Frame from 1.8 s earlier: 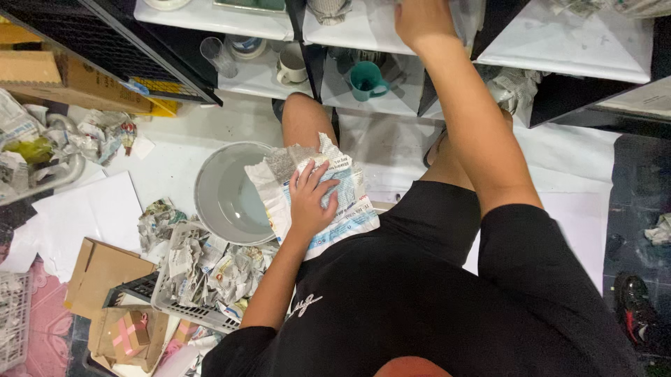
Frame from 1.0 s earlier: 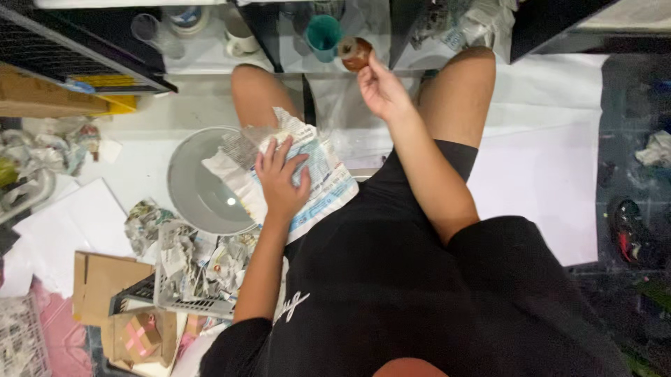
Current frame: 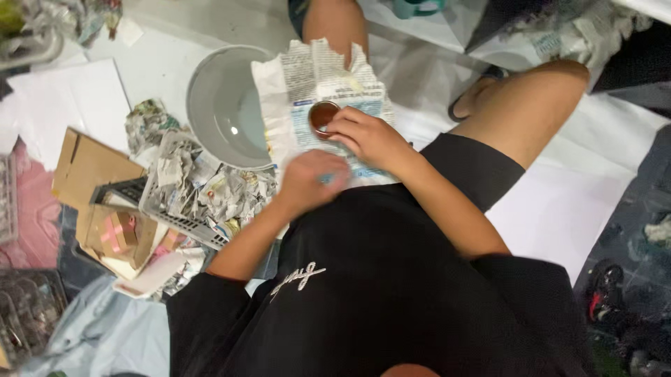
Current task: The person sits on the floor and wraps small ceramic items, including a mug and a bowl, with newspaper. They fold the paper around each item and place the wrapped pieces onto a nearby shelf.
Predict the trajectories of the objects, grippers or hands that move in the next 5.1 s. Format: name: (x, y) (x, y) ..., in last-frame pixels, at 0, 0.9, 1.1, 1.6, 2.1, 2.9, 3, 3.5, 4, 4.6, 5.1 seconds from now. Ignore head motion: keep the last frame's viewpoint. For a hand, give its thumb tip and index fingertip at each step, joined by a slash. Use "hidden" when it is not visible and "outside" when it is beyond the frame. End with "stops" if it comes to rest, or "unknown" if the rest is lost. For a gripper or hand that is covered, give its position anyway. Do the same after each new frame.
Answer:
torn newspaper sheet with blue print: (320, 110) (340, 118) (339, 127) (321, 139) (321, 156) (310, 159) (312, 156) (316, 152) (317, 134) (429, 23) hidden
left hand: (343, 174)/(344, 166) (320, 154)/(317, 130) (319, 147)/(313, 129) (321, 154)/(312, 142) (316, 133)/(329, 110) (297, 141)/(308, 118) (285, 141)/(296, 120) (314, 177)/(303, 175) (316, 144)/(309, 119) (360, 110)/(347, 79) (419, 98)/(417, 57)
right hand: (331, 139)/(328, 129) (336, 149)/(342, 142) (373, 94)/(377, 80) (332, 154)/(324, 137) (341, 167)/(336, 137) (335, 188)/(319, 143) (339, 182)/(322, 143) (327, 167)/(329, 150) (331, 164)/(324, 153) (437, 67)/(449, 35) unknown

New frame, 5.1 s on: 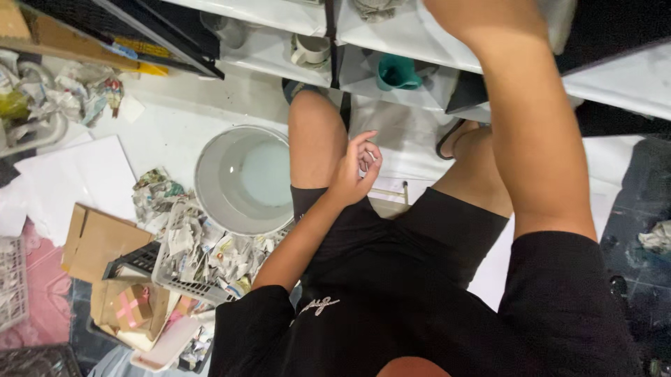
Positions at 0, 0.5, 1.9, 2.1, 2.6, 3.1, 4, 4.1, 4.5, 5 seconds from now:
newspaper sheet with blue headline and photo: hidden hidden hidden (200, 243) (254, 257) (364, 223) (382, 192) (381, 194) (384, 188) (399, 176)
left hand: (378, 163)/(370, 132) (367, 178)/(363, 146) (220, 228)/(217, 227) (194, 242)/(192, 241) (249, 261)/(228, 239) (361, 233)/(363, 214) (392, 219)/(379, 215) (390, 220)/(378, 220) (391, 226)/(385, 211) (388, 225)/(399, 211)

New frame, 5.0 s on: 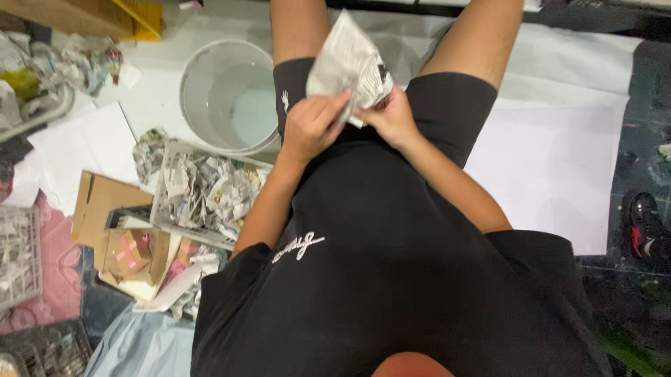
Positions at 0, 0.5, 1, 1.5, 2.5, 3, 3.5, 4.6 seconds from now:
newspaper sheet with blue headline and photo: (349, 68) (314, 70) (302, 90) (298, 62) (294, 113) (279, 117) (279, 119) (291, 123)
left hand: (340, 119)/(346, 97) (244, 74)/(253, 67) (221, 85)/(229, 86) (267, 139)/(263, 152) (335, 130)/(331, 94) (329, 130)/(327, 112) (330, 140)/(329, 124) (275, 75)/(266, 55)
right hand: (355, 110)/(362, 83) (392, 75)/(384, 66) (393, 65)/(379, 51) (356, 10)/(362, 17) outside unknown

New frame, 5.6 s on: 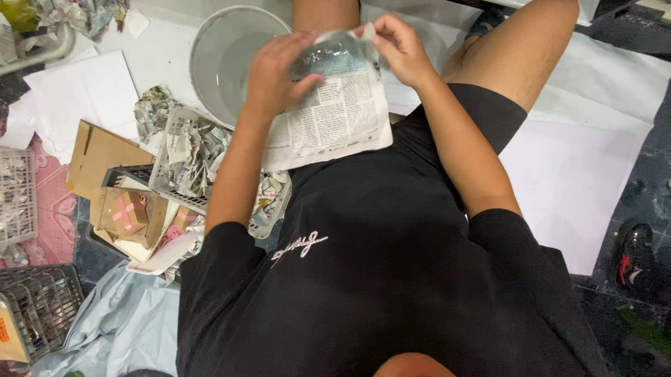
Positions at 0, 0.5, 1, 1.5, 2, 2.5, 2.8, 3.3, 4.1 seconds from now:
newspaper sheet with blue headline and photo: (327, 108) (335, 103) (328, 110) (331, 95) (333, 100) (337, 119) (342, 115) (335, 118) (369, 95)
left hand: (321, 80)/(313, 37) (327, 85)/(332, 57) (325, 92)/(323, 50) (331, 103)/(321, 53) (331, 120)/(327, 70) (333, 141)/(338, 99) (337, 140)/(328, 98) (336, 144)/(326, 101) (361, 122)/(354, 66)
right hand: (375, 35)/(369, 40) (353, 57)/(346, 38) (348, 92)/(340, 54) (352, 88)/(327, 51) (355, 110)/(337, 73) (378, 128)/(349, 96) (379, 121)/(370, 96) (369, 121)/(363, 115) (373, 114)/(388, 61)

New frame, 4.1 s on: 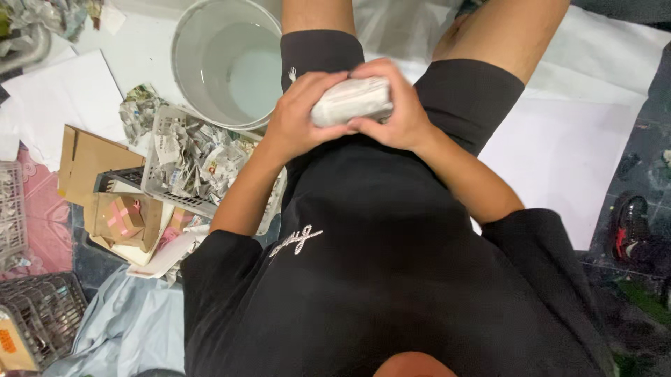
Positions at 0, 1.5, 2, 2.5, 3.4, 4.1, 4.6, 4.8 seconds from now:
left hand: (347, 129)/(335, 76) outside unknown
right hand: (357, 120)/(366, 68) (395, 16)/outside (370, 24)/(367, 4) (355, 43)/(352, 26) (227, 184)/(221, 178) (230, 173)/(227, 172) (228, 168)/(221, 160) (224, 174)/(204, 137)

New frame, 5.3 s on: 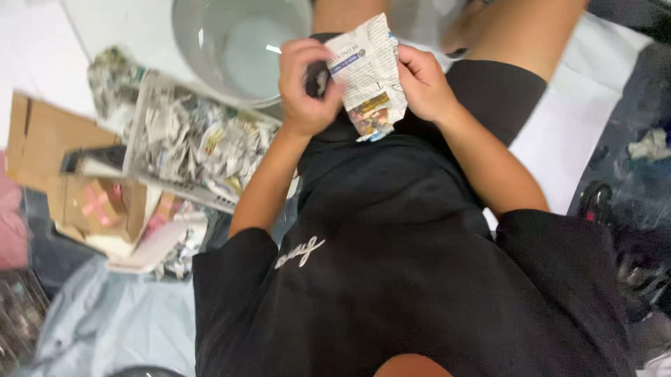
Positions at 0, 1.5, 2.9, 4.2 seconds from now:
crumpled newspaper piece with blue panel: (367, 78) (411, 39) (336, 11) (368, 42)
left hand: (344, 74)/(322, 44) (353, 42)/(346, 40) (356, 91)/(363, 65) (366, 91)/(363, 65)
right hand: (386, 67)/(373, 65) (479, 0)/outside outside (442, 39)/outside

